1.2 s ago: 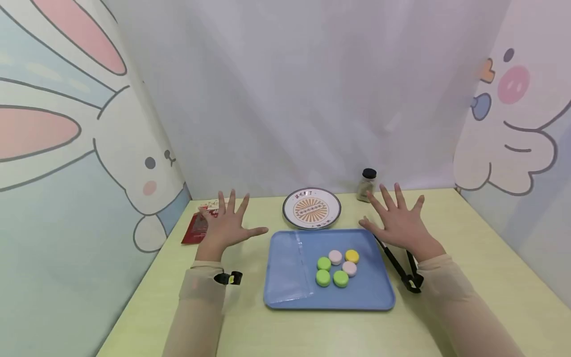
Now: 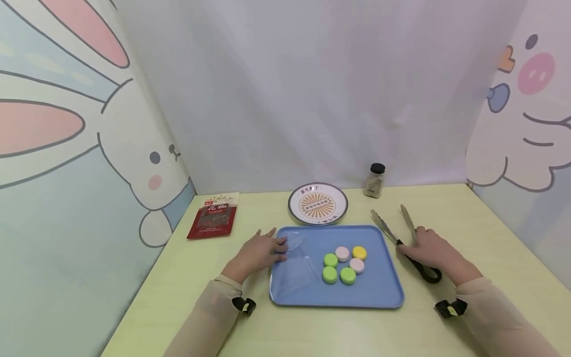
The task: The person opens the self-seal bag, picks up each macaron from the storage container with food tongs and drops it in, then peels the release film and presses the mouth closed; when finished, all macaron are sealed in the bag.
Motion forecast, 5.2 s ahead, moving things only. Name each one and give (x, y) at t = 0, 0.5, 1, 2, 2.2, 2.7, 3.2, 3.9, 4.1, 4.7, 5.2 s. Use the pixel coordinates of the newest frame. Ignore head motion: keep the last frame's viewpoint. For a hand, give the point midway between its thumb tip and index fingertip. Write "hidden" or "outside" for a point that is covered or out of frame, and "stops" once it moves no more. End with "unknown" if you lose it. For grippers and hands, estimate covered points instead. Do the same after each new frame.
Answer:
clear self-seal bag: (295, 268) (294, 268) (294, 271) (298, 255) (297, 255) (296, 256) (296, 251) (294, 252) (294, 250) stops
metal tongs with black handle: (408, 244) (405, 235) (405, 235) (377, 245) (374, 244) (376, 247) (370, 237) (322, 244) (324, 243) (314, 244) (321, 242)
pink macaron: (343, 254) (343, 254) (343, 254) (343, 254) (343, 254) (342, 250) (337, 236) (292, 243) (294, 242) (289, 242) (285, 241)
left hand: (287, 257) (284, 264) (287, 265) (295, 244) (295, 247) (295, 245) (294, 237) (296, 234) (293, 230) (295, 231) (292, 228)
right hand: (413, 246) (411, 236) (411, 235) (385, 250) (385, 250) (385, 250) (382, 243) (331, 253) (333, 253) (318, 250) (327, 251)

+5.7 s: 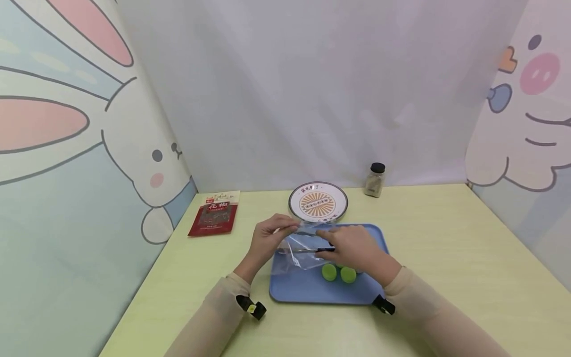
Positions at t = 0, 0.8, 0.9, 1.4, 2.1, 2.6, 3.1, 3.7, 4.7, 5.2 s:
clear self-seal bag: (294, 248) (287, 221) (281, 223) (296, 247) (296, 248) (297, 248) (297, 247) (297, 249) stops
metal tongs with black handle: (312, 243) (338, 216) (349, 214) (390, 246) (392, 248) (392, 249) (391, 249) (389, 248) (318, 240) (310, 244)
pink macaron: (278, 237) (269, 232) (265, 237) hidden hidden hidden hidden hidden hidden hidden
yellow macaron: (359, 251) (359, 251) (359, 251) (359, 251) (359, 251) (359, 251) (359, 251) (360, 243) (290, 239) (282, 243)
left hand: (296, 229) (263, 208) (266, 210) (288, 231) (283, 233) (283, 234) (282, 234) (283, 234) (285, 233) (289, 236)
right hand: (318, 249) (348, 227) (359, 225) (402, 256) (408, 261) (407, 261) (408, 263) (406, 261) (330, 252) (317, 254)

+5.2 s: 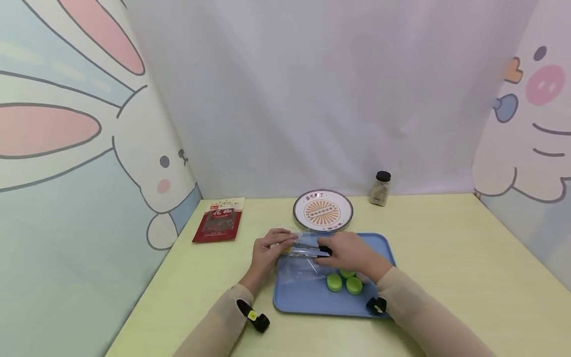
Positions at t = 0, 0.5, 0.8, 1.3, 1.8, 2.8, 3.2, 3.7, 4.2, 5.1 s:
metal tongs with black handle: (314, 251) (314, 250) (314, 250) (314, 251) (314, 255) (399, 257) (401, 265) (399, 268) (397, 264) (394, 258)
pink macaron: (363, 275) (363, 275) (363, 275) (363, 275) (363, 275) (363, 275) (363, 275) (363, 275) (359, 261) (358, 254)
right hand: (321, 262) (322, 260) (322, 260) (321, 260) (321, 264) (407, 265) (409, 271) (408, 270) stops

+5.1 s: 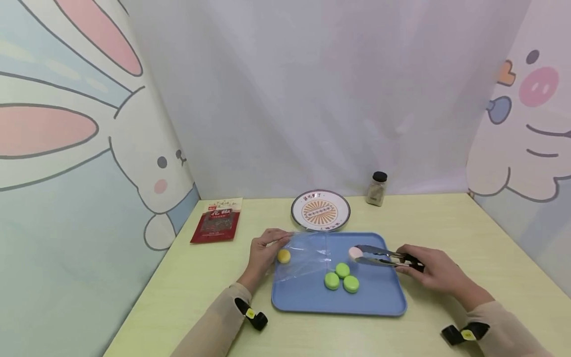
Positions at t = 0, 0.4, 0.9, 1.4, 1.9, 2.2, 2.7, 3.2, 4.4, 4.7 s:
clear self-seal bag: (302, 257) (302, 258) (288, 255) (286, 255) (286, 255) (286, 255) (285, 255) (288, 253) stops
metal tongs with black handle: (391, 258) (366, 250) (341, 248) (326, 248) (323, 249) (323, 250) (322, 251) (336, 247) (375, 248) (375, 254)
pink macaron: (355, 254) (331, 249) (307, 250) (294, 252) stops
right hand: (401, 267) (375, 259) (349, 255) (332, 255) (328, 256) (327, 256) (327, 258) (340, 256) (381, 255) (377, 260)

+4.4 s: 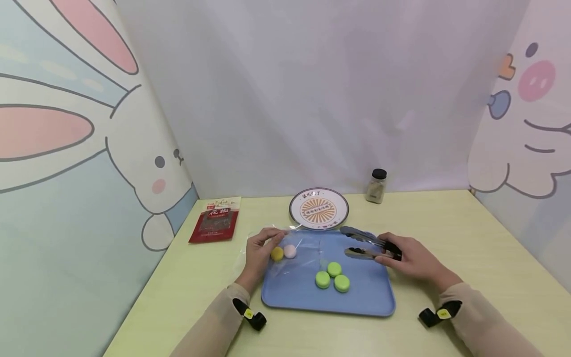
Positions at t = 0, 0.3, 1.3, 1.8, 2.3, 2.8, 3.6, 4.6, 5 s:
clear self-seal bag: (290, 255) (289, 255) (290, 255) (290, 254) (290, 254) (290, 255) (278, 255) (284, 253) (284, 254)
metal tongs with black handle: (375, 247) (374, 253) (368, 262) (366, 258) (368, 252) (366, 256) (331, 247) (306, 248) (305, 248)
green macaron: (334, 269) (334, 269) (336, 264) (337, 255) (337, 246) (336, 252) (304, 247) (282, 264) (280, 267)
right hand: (380, 253) (377, 259) (371, 270) (373, 269) (372, 262) (371, 265) (338, 259) (312, 257) (312, 258)

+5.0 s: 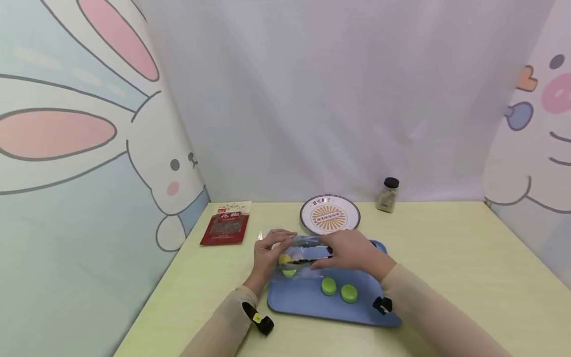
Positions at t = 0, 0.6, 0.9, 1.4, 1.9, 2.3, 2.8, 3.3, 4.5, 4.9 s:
metal tongs with black handle: (315, 254) (370, 284) (367, 311) (355, 302) (366, 291) (362, 293) (368, 294) (392, 283) (380, 282) (380, 279)
green macaron: (328, 286) (328, 286) (328, 286) (328, 286) (328, 286) (328, 288) (329, 289) (344, 293) (345, 273) (345, 269)
green macaron: (349, 293) (349, 293) (349, 293) (349, 293) (349, 293) (345, 290) (349, 292) (370, 283) stops
right hand: (321, 265) (374, 296) (372, 320) (356, 310) (369, 303) (366, 304) (372, 305) (400, 297) (383, 292) (384, 288)

